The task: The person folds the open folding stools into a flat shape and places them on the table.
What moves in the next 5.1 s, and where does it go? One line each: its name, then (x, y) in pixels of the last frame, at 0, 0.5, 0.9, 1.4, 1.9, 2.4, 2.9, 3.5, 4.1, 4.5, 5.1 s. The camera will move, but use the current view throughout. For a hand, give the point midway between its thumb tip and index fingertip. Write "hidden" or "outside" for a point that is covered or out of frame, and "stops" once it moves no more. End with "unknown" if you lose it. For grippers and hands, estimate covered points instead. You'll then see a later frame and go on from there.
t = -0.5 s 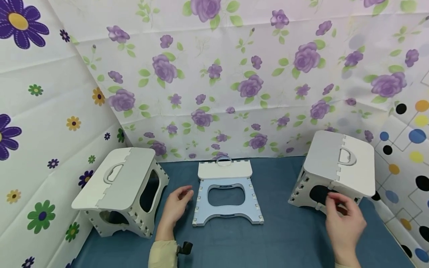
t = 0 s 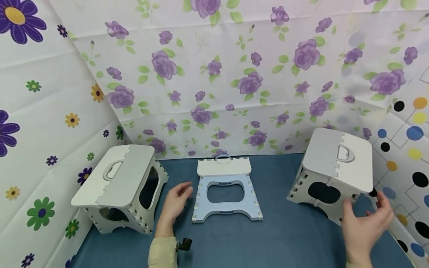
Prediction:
right hand: (359, 193) (344, 191) (342, 190) (345, 190) (343, 191) (344, 191) (344, 192) (341, 192) (341, 193) (340, 193) (336, 191)

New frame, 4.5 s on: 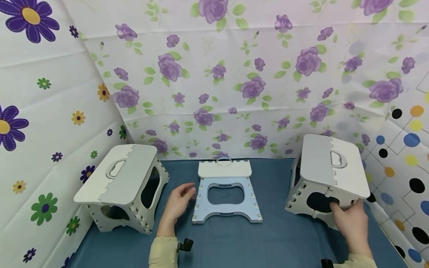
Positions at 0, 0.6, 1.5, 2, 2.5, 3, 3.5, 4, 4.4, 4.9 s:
white folding stool: (328, 180) (325, 180) hidden hidden (308, 184) stops
left hand: (193, 185) (193, 185) (194, 186) (195, 186) (196, 186) (197, 186) (195, 185) (196, 185) (197, 184) (202, 183)

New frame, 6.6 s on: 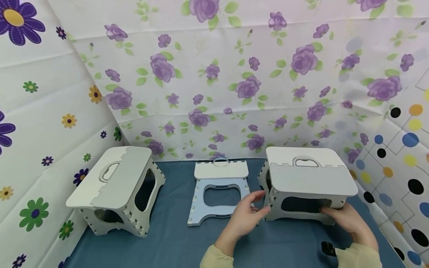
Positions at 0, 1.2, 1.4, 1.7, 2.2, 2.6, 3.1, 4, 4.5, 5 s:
left hand: (264, 196) (270, 204) stops

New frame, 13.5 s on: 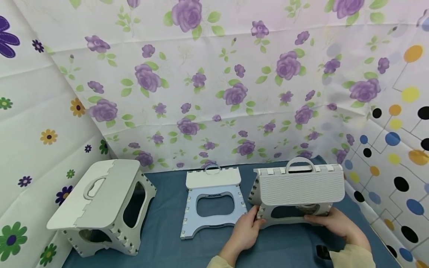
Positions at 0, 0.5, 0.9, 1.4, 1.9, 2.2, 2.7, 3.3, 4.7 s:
left hand: (262, 213) (262, 214) (262, 215) (263, 213) (259, 213) (255, 204) (257, 207) (258, 213) (259, 210)
right hand: (304, 206) (303, 206) (303, 206) (302, 208) (307, 207) (313, 203) stops

